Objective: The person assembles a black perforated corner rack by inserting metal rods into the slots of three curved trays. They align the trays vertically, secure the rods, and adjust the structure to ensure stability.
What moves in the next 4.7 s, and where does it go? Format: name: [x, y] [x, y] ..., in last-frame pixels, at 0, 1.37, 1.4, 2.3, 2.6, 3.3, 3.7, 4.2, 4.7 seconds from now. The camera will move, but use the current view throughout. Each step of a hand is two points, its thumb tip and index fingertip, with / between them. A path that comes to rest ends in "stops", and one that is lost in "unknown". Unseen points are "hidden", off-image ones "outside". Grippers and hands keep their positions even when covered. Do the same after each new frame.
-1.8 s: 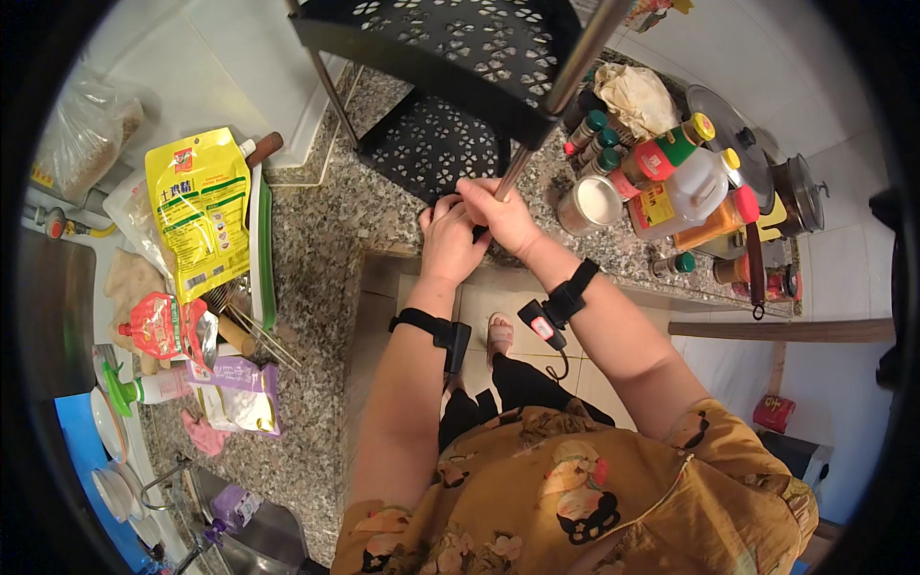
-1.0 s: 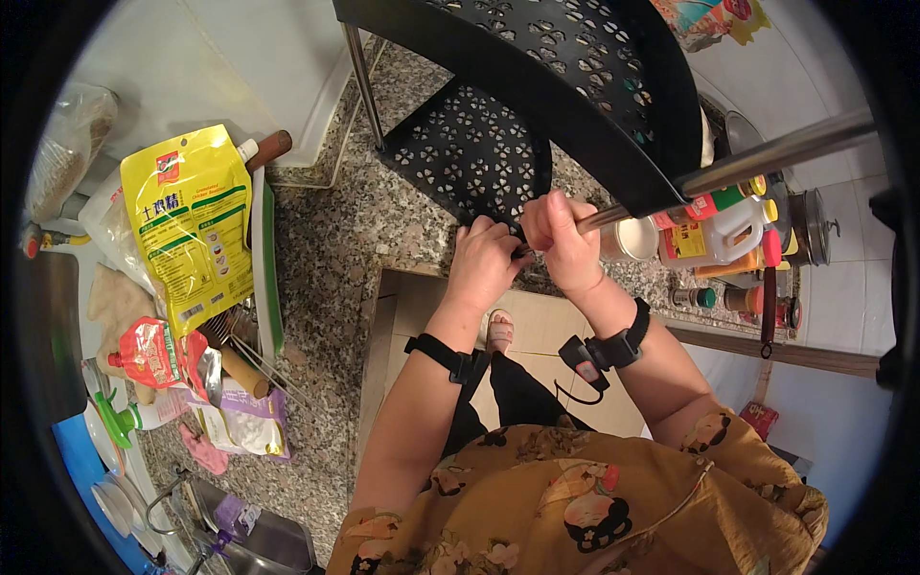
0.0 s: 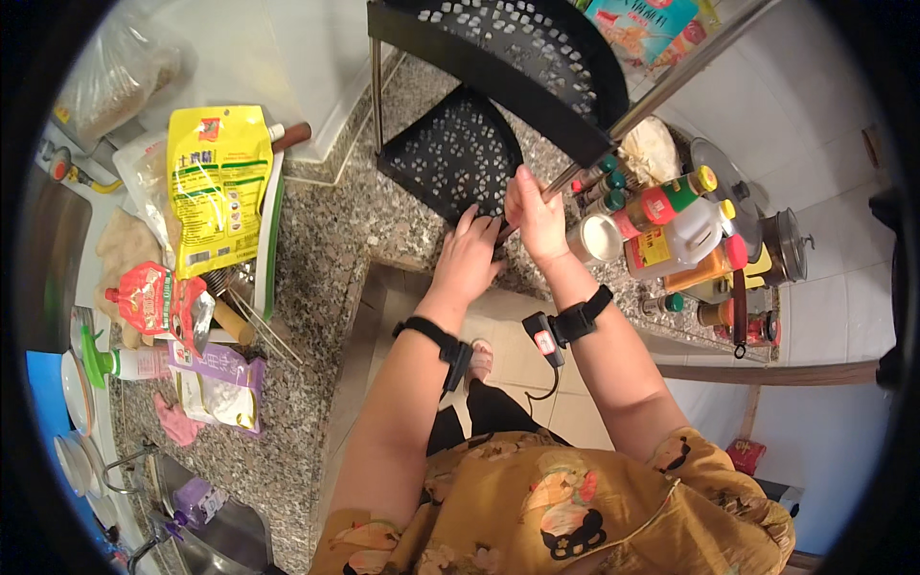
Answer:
left hand: [497, 259]/[495, 228] [431, 216]/[326, 157] [435, 237]/[332, 179] outside outside unknown
right hand: [515, 168]/[511, 208] [634, 128]/[664, 92] [636, 130]/[665, 95] [413, 318]/[392, 298] [386, 429]/[361, 419] [461, 429]/[446, 413] [412, 449]/[393, 437] [454, 440]/[439, 422] [589, 417]/[592, 393]

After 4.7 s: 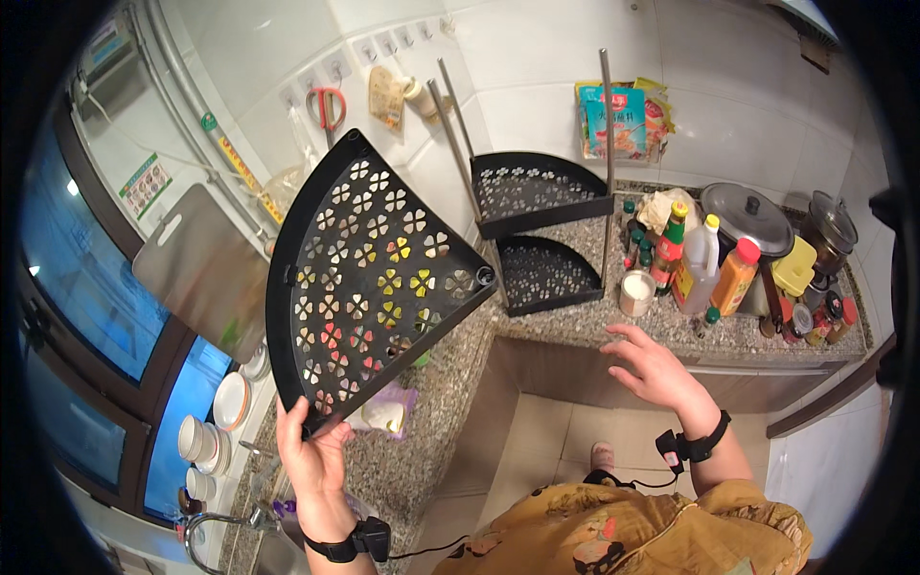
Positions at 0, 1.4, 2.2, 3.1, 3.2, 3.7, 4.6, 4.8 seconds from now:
black two-tier corner rack with metal rods: [543, 213] [543, 213] [536, 204] [538, 200] [540, 198] [539, 196] [542, 186] [533, 186]
single black perforated curved tray: [367, 280] outside outside [476, 22] [471, 15] [483, 41] [500, 10] [475, 26]
left hand: [297, 399]/[299, 376] [386, 49]/[380, 51] [424, 88]/[425, 79] [421, 93]/[422, 83] [420, 93]/[421, 85] [413, 96]/[413, 90] [464, 118]/[460, 103] [467, 113]/[471, 108]
right hand: [614, 373]/[608, 352] [598, 16]/outside [601, 11]/[593, 10] [547, 8]/[553, 5] [548, 8]/[556, 2] [548, 54]/[559, 25] outside outside/[491, 3]

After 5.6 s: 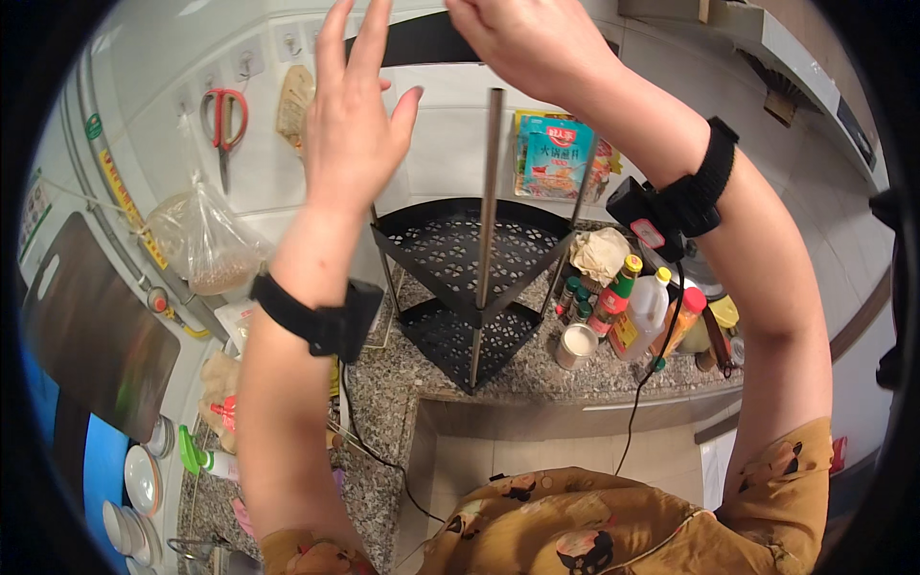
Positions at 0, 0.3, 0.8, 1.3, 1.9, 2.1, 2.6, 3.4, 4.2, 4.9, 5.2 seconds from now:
black two-tier corner rack with metal rods: [474, 264] [474, 264] [456, 261] [449, 272] [450, 280] [444, 283] [442, 283] [450, 285] [454, 284] [438, 279] [444, 276]
single black perforated curved tray: [438, 39] [457, 21] [467, 44] [507, 76] [511, 81] [503, 82] [508, 87] [523, 82] [520, 82] [463, 77] [468, 73]
left hand: [420, 83]/[401, 21] [428, 47]/outside [487, 118]/[488, 101] [484, 113]/[486, 87] [466, 112]/[478, 88] [458, 110]/[470, 88] [461, 109]/[475, 86] [466, 94]/[496, 92] [474, 88]/[509, 89] [490, 94]/[515, 91] [486, 94]/[511, 91]
right hand: [460, 6]/[488, 15] [472, 34]/[480, 25] [468, 38]/[489, 34] [450, 47]/[484, 46] [448, 58]/[485, 56] [441, 60]/[484, 55] [440, 63]/[473, 58] [463, 60]/[482, 52] [477, 59]/[494, 65] [463, 54]/[482, 58] [463, 54]/[496, 65]

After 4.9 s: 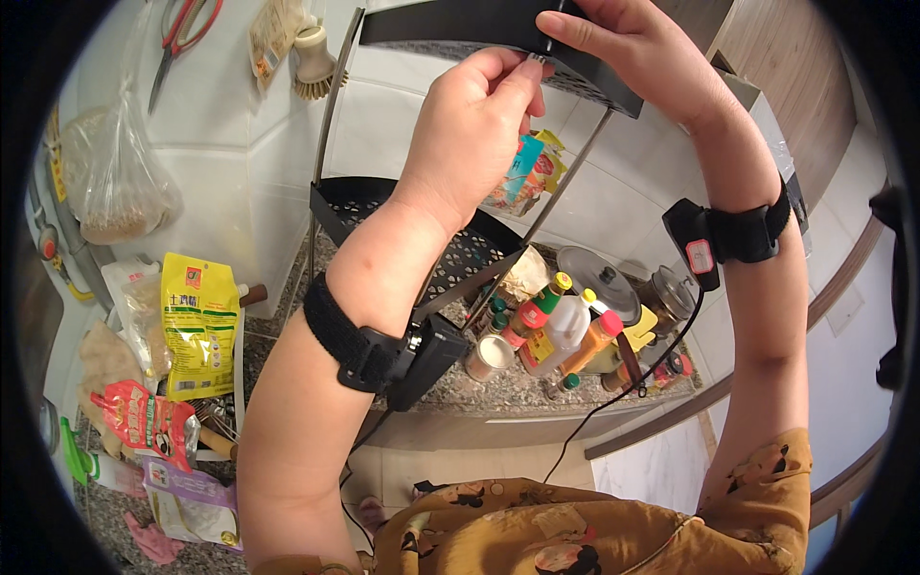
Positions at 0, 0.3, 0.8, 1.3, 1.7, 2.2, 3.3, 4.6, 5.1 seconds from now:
black two-tier corner rack with metal rods: [428, 259] [438, 257] [442, 258] [442, 259] [455, 255] [464, 262] [482, 259] [453, 262] [458, 260]
single black perforated curved tray: [510, 39] [517, 38] [522, 38] [516, 20] [513, 25] [515, 41] [531, 60] [554, 58] [555, 61]
left hand: [536, 66]/[552, 75] [534, 65]/[548, 73] [536, 69]/[546, 77] [497, 86]/[487, 59] [497, 92]/[484, 64] [482, 144]/[466, 104] [437, 33]/[413, 27] [493, 47]/[487, 39] [485, 50]/[483, 43]
right hand: [533, 16]/[534, 30] [528, 16]/[545, 43] [526, 22]/[545, 44] [535, 34]/[559, 42] [523, 47]/[547, 52] [500, 44]/[502, 31] [642, 116]/[624, 81] outside/[504, 15] outside/[498, 24]

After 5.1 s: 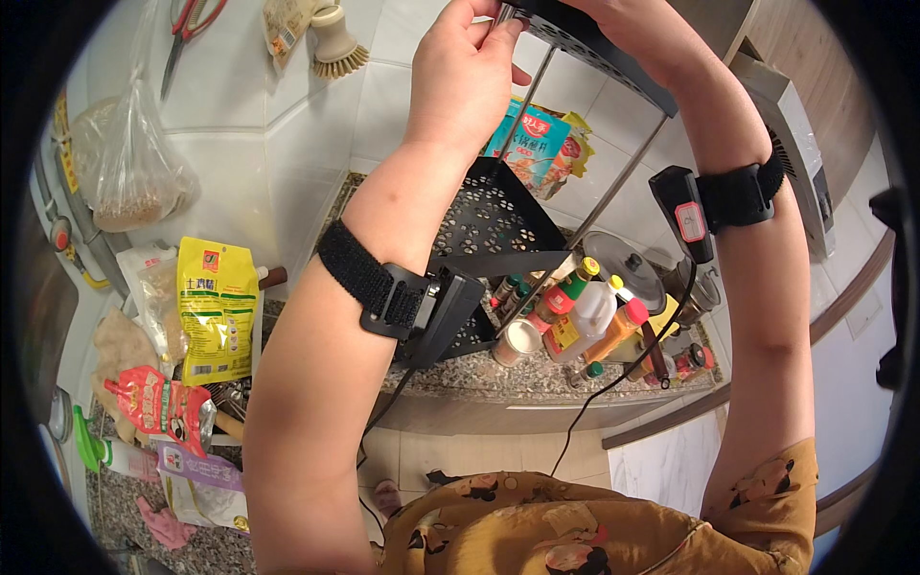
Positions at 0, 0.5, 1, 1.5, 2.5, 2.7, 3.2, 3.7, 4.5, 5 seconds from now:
black two-tier corner rack with metal rods: [486, 241] [488, 240] [497, 237] [504, 234] [504, 237] [506, 237] [485, 238] [467, 225] [445, 219] [452, 221]
single black perforated curved tray: [586, 37] [586, 38] [533, 13] [523, 11] [539, 14] [543, 14] [557, 17] [555, 20] [543, 12] [552, 13]
left hand: [513, 24]/[510, 18] [510, 20]/[506, 22] [502, 17]/[486, 21] [497, 22]/[482, 24] [520, 29]/outside [518, 29]/outside [522, 24]/outside [528, 32]/outside [547, 18]/[537, 52] [554, 35]/[533, 37]
right hand: outside outside outside outside outside/[538, 3] outside/[543, 5] outside/[532, 5] outside/[544, 9] outside/[567, 13] outside/[576, 18]

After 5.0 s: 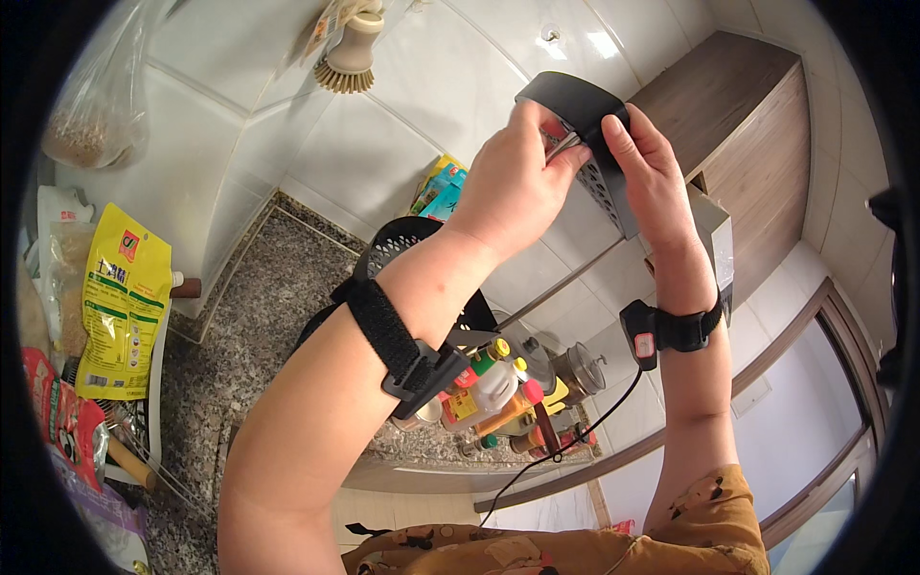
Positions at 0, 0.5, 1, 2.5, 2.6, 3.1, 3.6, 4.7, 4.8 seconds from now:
black two-tier corner rack with metal rods: [420, 290] [419, 284] [440, 289] [461, 296] [455, 296] [427, 292] [429, 290] [448, 285] [448, 287]
single black perforated curved tray: [586, 129] [583, 123] [586, 126] [595, 141] [596, 146] [595, 142] [596, 142] [603, 149] [605, 153]
left hand: [581, 150]/[557, 141] [586, 142]/[565, 155] [578, 149]/[562, 153] [579, 157]/[567, 157] [578, 155]/[568, 149] [588, 166]/[575, 160] [592, 169]/[576, 165] [598, 173]/[577, 171] [599, 176]/[576, 178]
right hand: [604, 112]/[602, 140] [593, 111]/[604, 141] [594, 120]/[610, 151] [602, 98]/[581, 118] [610, 97]/[585, 120] [620, 95]/[588, 107] [623, 102]/[591, 112] [620, 114]/[592, 128] [624, 117]/[594, 128]

